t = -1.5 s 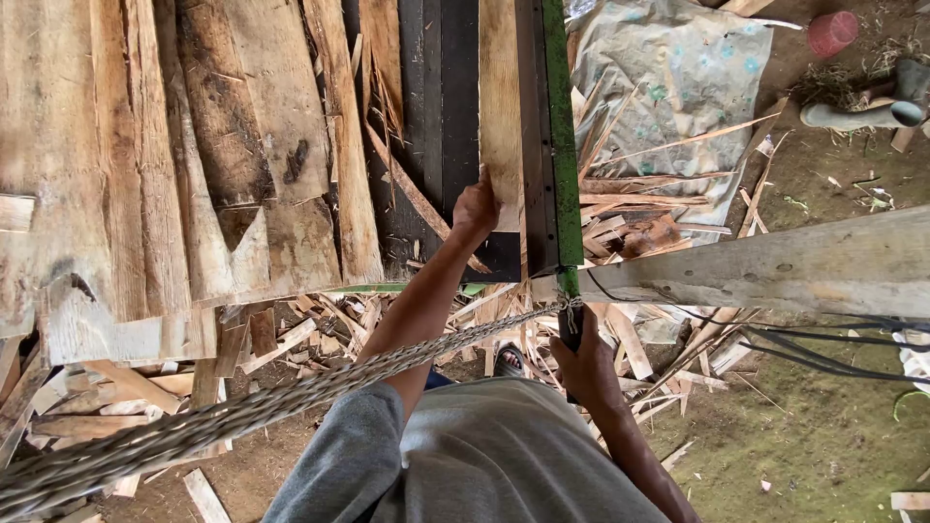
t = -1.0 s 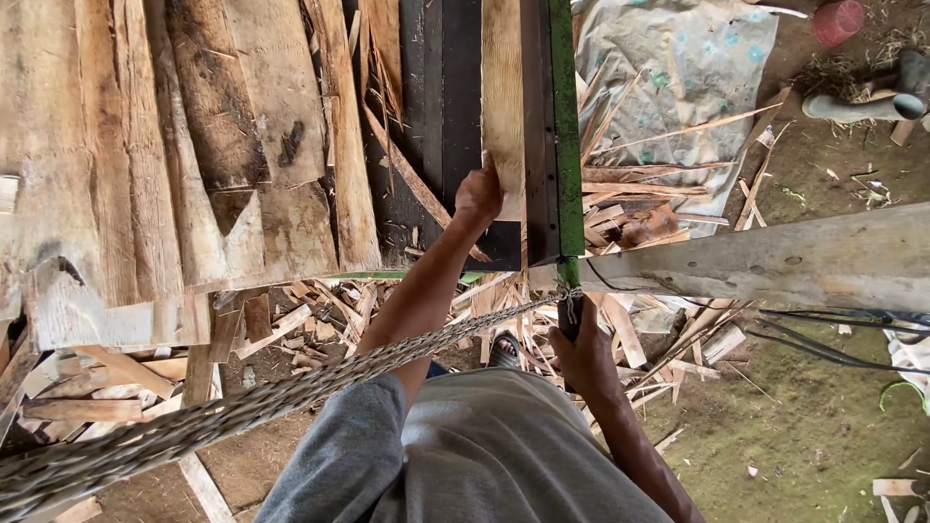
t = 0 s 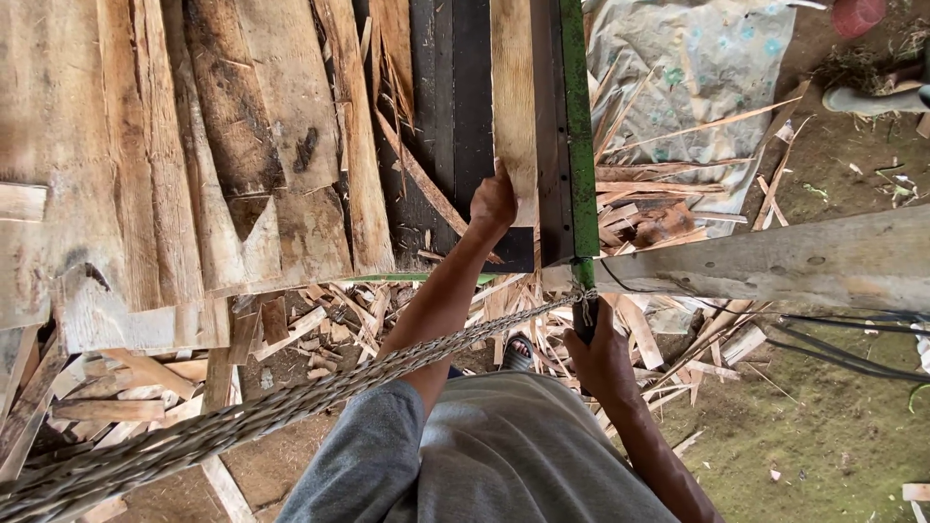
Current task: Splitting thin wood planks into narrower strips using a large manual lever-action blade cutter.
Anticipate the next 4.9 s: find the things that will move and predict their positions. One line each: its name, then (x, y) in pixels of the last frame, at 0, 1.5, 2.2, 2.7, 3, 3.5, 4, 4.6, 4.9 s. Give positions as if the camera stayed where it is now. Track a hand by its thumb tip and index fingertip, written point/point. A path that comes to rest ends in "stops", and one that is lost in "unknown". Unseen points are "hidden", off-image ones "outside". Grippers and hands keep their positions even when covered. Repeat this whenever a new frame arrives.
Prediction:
green lever cutter blade with black handle: (567, 153) (557, 146) (566, 159) (562, 179) (578, 162) (550, 160) (497, 123) (513, 133) (512, 134)
pale wood plank with pointed tip: (513, 99) (483, 91) (412, 222) (481, 163) (497, 159) (383, 167) (300, 129) outside hidden
left hand: (510, 196)/(495, 156) (465, 203)/(468, 194) (259, 350)/(266, 336) (245, 183)/(252, 175) (272, 163)/(271, 141) (274, 174)/(269, 161) (333, 285)/(337, 275) outside (271, 214)/(214, 194)
right hand: (569, 332)/(590, 302) (557, 336)/(579, 315) (585, 352)/(586, 331) (571, 340)/(598, 308) (597, 341)/(619, 315) (548, 333)/(574, 319) (545, 335)/(568, 323) (556, 346)/(583, 339) (550, 346)/(576, 344)

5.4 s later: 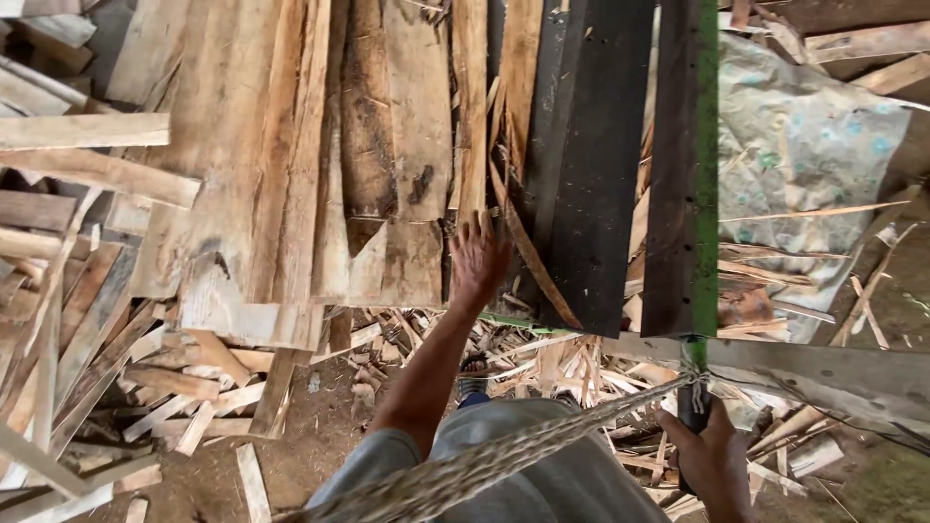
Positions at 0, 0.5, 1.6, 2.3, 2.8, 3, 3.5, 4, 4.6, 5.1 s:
green lever cutter blade with black handle: (686, 189) (699, 183) (714, 217) (714, 217) (714, 217) (713, 230) (721, 217) (697, 216) (699, 218) (708, 223)
wood plank with splintered brown end: (519, 61) (529, 40) (558, 125) (391, 118) (341, 190) (400, 209) (480, 185) (486, 183) (492, 177) (494, 184)
thin curved wood sliver: (527, 254) (527, 254) (582, 346) hidden hidden hidden hidden hidden hidden hidden
left hand: (511, 241)/(483, 210) (523, 173)/(512, 178) (535, 210)/(517, 214) (443, 155)/(445, 136) (386, 198)/(400, 186) (485, 207)/(487, 201) (517, 193)/(522, 191) (542, 195)/(536, 193) (545, 190)/(544, 193) (542, 193)/(531, 193)
right hand: (661, 410)/(685, 416) (662, 408)/(686, 411) (602, 387)/(612, 360) (618, 310)/(618, 304) (710, 347)/(693, 347) (679, 386)/(697, 342) (670, 390)/(690, 380) (654, 381)/(681, 369) (655, 381)/(671, 378) (670, 391)/(688, 384)

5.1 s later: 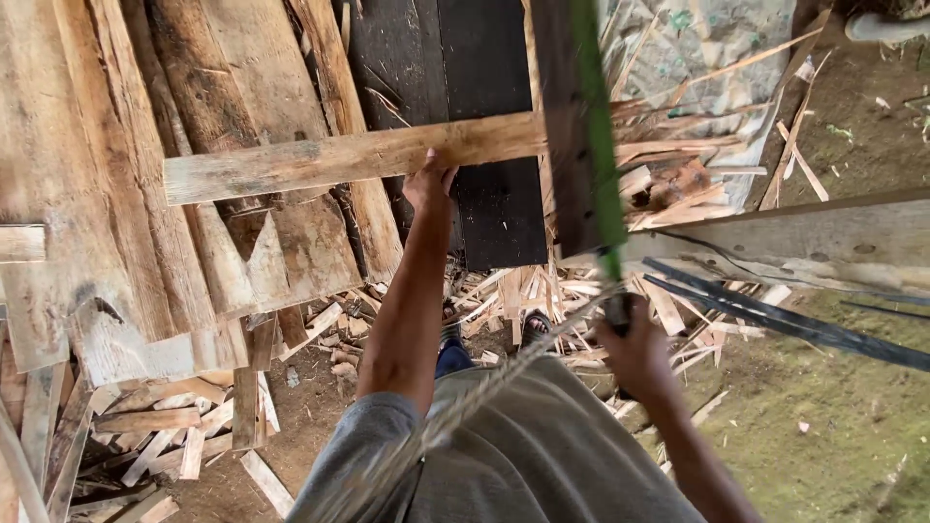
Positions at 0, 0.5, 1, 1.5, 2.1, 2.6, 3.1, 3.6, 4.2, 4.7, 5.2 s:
green lever cutter blade with black handle: (578, 145) (587, 145) (559, 142) (578, 151) (614, 144) (565, 153) (551, 122) (564, 102) (569, 106) (555, 108) (559, 114)
wood plank with splintered brown end: (378, 153) (380, 134) (363, 137) (380, 141) (374, 150) (343, 164) (352, 186) (198, 210) hidden hidden hidden
left hand: (430, 148)/(422, 150) (426, 136)/(430, 131) (420, 133)/(421, 138) (418, 142)/(427, 143) (435, 151)/(420, 157) (420, 157)/(417, 157) (411, 233)/(414, 227) (289, 249)/(293, 247) (395, 209)/(381, 191) (398, 222)/(338, 199) (385, 215)/(384, 191)
right hand: (594, 323)/(612, 310) (610, 324)/(631, 316) (576, 319)/(596, 308) (595, 321)/(619, 304) (644, 326)/(658, 320) (580, 323)/(601, 315) (583, 322)/(608, 312) (603, 328)/(628, 320) (619, 331)/(634, 315) (602, 333)/(625, 323) (594, 335)/(622, 326)

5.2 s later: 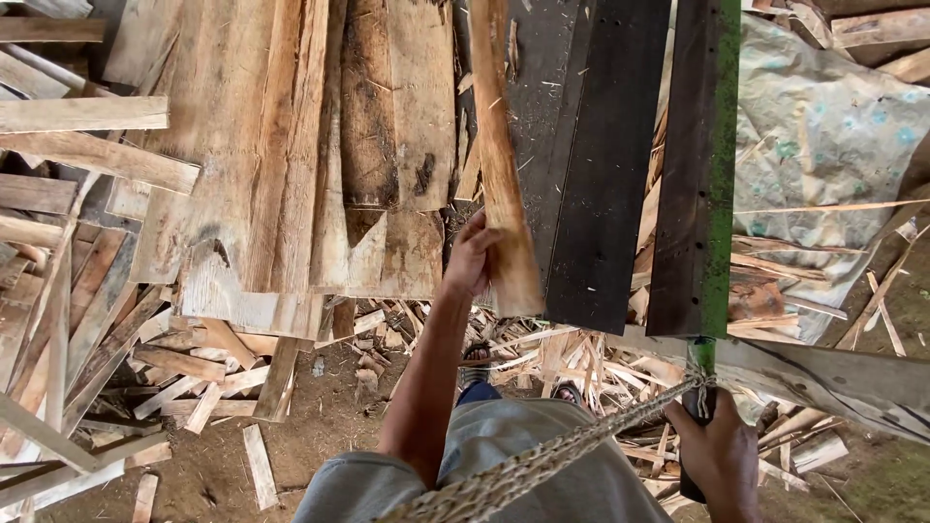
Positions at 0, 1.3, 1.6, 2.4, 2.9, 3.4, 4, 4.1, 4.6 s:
green lever cutter blade with black handle: (696, 189) (722, 226) (722, 226) (722, 226) (745, 244) (732, 232) (719, 236) stops
long brown wood plank with rough edge: (494, 123) (543, 187) (540, 179) (442, 144) (410, 200) (479, 165) (454, 168) (449, 169) (469, 174)
left hand: (502, 232)/(508, 211) (560, 254)/(552, 219) (502, 164)/(523, 146) (430, 137)/(427, 135) (479, 204)/(475, 201) (504, 173)/(513, 178) (521, 187)/(516, 189) (523, 192)/(512, 194) (525, 195)/(518, 196)
right hand: (668, 404)/(697, 406) (598, 391)/(592, 381) (624, 407)/(625, 395) (708, 333)/(712, 323) (741, 387)/(697, 371) (675, 382)/(693, 367) (672, 384)/(700, 365) (668, 381)/(693, 367) (673, 384)/(694, 375)

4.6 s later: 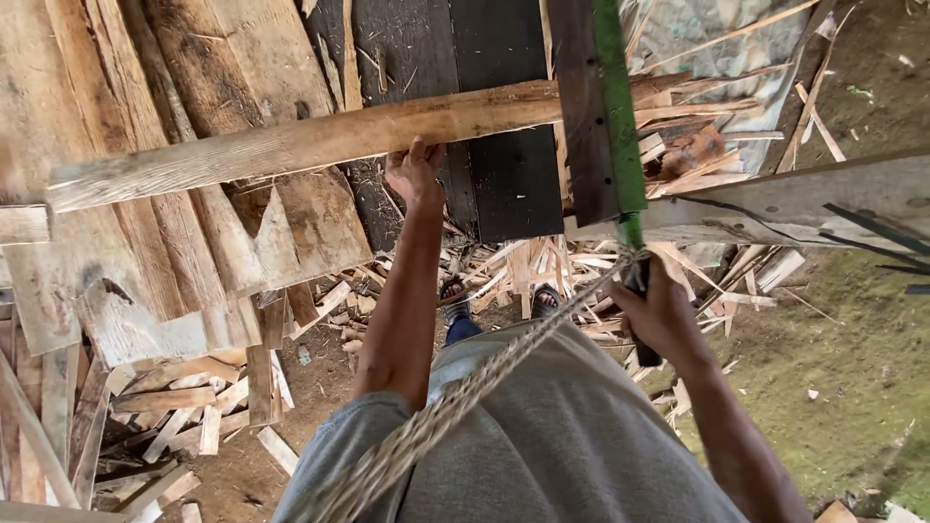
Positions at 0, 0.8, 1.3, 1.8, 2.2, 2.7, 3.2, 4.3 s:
green lever cutter blade with black handle: (599, 123) (610, 121) (548, 127) (602, 125) (603, 133) (605, 136) (603, 135) (618, 126)
long brown wood plank with rough edge: (356, 134) (368, 111) (289, 162) (426, 126) (443, 139) (480, 119) (478, 102) (405, 122)
left hand: (420, 138)/(413, 142) (413, 117)/(410, 117) (399, 148)/(382, 145) (430, 173)/(433, 169) (453, 274)/(442, 269) (468, 237)/(462, 217) (478, 238)/(477, 232) (427, 288)/(428, 273)
right hand: (614, 290)/(634, 272) (623, 289)/(651, 272) (565, 284)/(588, 270) (619, 292)/(640, 288) (612, 297)/(634, 289) (606, 294)/(630, 284) (605, 304)/(625, 285) (621, 312)/(635, 292)

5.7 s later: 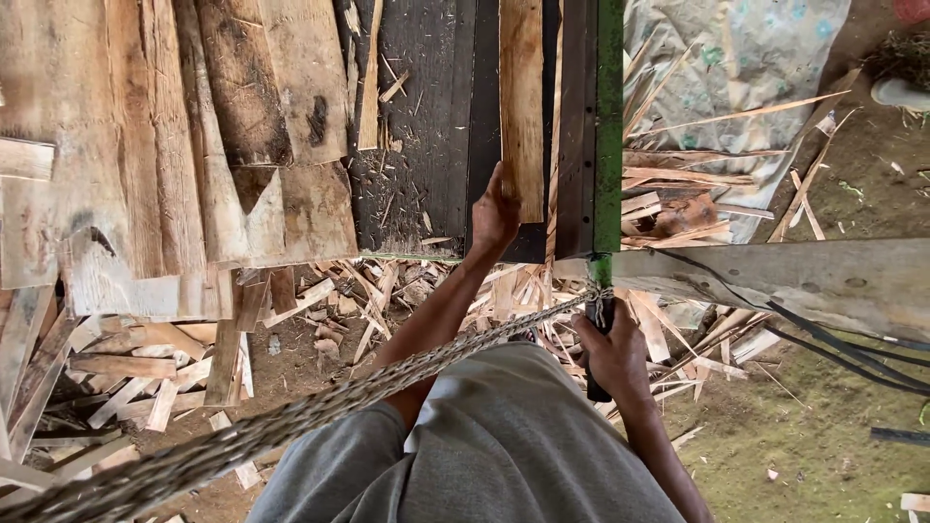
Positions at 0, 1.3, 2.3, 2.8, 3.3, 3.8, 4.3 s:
green lever cutter blade with black handle: (593, 145) (586, 144) (576, 140) (577, 129) (585, 115) (594, 100) (589, 86)
long brown wood plank with rough edge: (522, 102) (535, 92) (528, 82) (491, 104) (285, 131) hidden hidden
left hand: (517, 199)/(495, 163) (520, 173)/(510, 138) (511, 180)/(494, 147) (476, 231)/(474, 222) (388, 284)/(389, 278) (159, 180)/(130, 163) (222, 246)/(170, 276)

